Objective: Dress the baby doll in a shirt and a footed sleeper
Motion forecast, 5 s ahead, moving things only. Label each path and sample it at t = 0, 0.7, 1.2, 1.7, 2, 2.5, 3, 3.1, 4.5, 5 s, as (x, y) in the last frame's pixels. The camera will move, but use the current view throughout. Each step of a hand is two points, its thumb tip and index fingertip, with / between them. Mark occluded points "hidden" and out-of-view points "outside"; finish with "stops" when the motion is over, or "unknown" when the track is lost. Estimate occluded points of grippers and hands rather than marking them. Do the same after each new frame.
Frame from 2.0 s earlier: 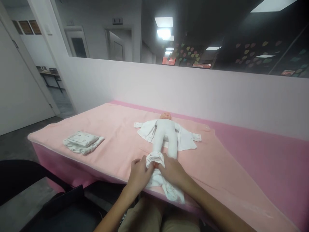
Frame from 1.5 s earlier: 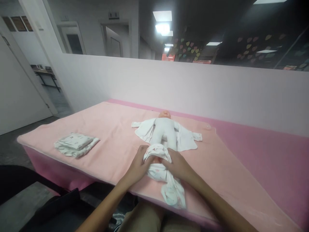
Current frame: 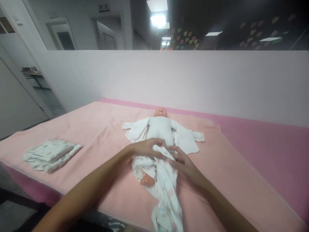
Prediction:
white patterned baby pants: (163, 180) (158, 181) (153, 185) (153, 185) (160, 181) (165, 188) (165, 184) (163, 182) (162, 175) (162, 171)
left hand: (168, 162)/(163, 153) (159, 167)/(163, 162) (156, 173)/(161, 164) (166, 160)/(164, 161) (162, 166)/(165, 161) (166, 160)/(166, 160) (165, 164)/(166, 160) (165, 164)/(166, 160) (165, 163)/(169, 163) (158, 174)/(162, 167)
right hand: (169, 161)/(167, 152) (161, 184)/(163, 181) (166, 171)/(162, 174) (160, 197)/(151, 176) (172, 172)/(162, 170) (169, 186)/(159, 174) (170, 174)/(162, 169) (171, 182)/(163, 176) (168, 183)/(162, 182) (169, 165)/(160, 162)

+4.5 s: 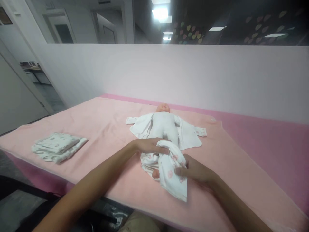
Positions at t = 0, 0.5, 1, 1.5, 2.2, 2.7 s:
white patterned baby pants: (168, 165) (167, 161) (166, 160) (166, 159) (160, 170) (173, 177)
left hand: (171, 153)/(174, 154) (164, 164)/(166, 158) (165, 161)/(167, 157) (160, 166)/(167, 158) (160, 170)/(169, 165) (177, 175)/(173, 159)
right hand: (174, 171)/(168, 171) (175, 155)/(165, 154) (179, 164)/(164, 157) (177, 173)/(162, 151) (162, 181)/(166, 174) (181, 183)/(186, 178)

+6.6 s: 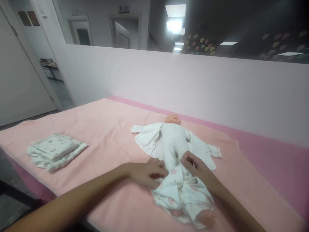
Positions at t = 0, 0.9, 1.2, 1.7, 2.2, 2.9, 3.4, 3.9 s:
white patterned baby pants: (182, 193) (181, 185) (179, 181) (178, 184) (178, 183) (174, 165) (172, 161) (172, 162)
left hand: (164, 191)/(165, 188) (163, 161)/(161, 160) (166, 160)/(166, 158) (169, 154)/(161, 162) (166, 149)/(161, 156) (161, 131)/(160, 136) (162, 127)/(160, 132) (168, 127)/(163, 133)
right hand: (181, 158)/(186, 165) (186, 158)/(187, 160) (183, 155)/(183, 155) (184, 157)/(189, 167) unknown

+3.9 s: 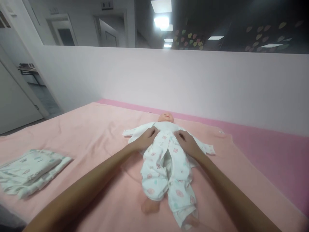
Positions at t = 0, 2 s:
right hand: (175, 132)/(179, 141) (178, 133)/(175, 136)

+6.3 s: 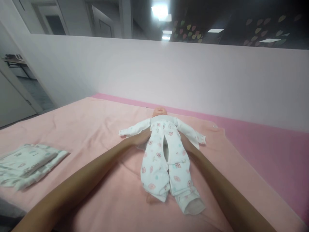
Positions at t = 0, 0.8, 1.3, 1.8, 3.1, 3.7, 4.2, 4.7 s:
white patterned baby pants: hidden (168, 155) (165, 154) (164, 152) (166, 151) (166, 151) (164, 147) (166, 149)

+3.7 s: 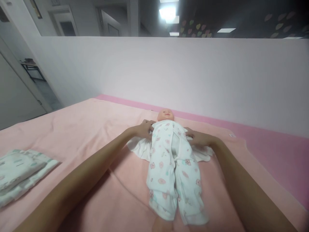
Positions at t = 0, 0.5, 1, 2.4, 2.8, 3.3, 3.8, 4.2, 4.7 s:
white patterned baby pants: (174, 165) (172, 161) (174, 163) (175, 161) (170, 156) (173, 161) (170, 161) (172, 158) (175, 161)
baby doll in a white shirt: (169, 138) (169, 135) (170, 138) (170, 135) (166, 131) (167, 135) (166, 134) (168, 133) (169, 135)
left hand: (153, 141)/(157, 124) (153, 134)/(158, 132) (154, 135)/(159, 130) (159, 136)/(156, 133) (157, 130)/(154, 127) (158, 134)/(158, 131) (159, 134)/(160, 125) (159, 133)/(159, 125) (159, 134)/(155, 128)
right hand: (183, 145)/(178, 137) (184, 137)/(177, 130) (185, 137)/(178, 131) (180, 134)/(178, 125) (179, 130)/(181, 128) (182, 132)/(178, 125) (178, 134)/(178, 127) (180, 132)/(177, 124) (182, 133)/(182, 128)

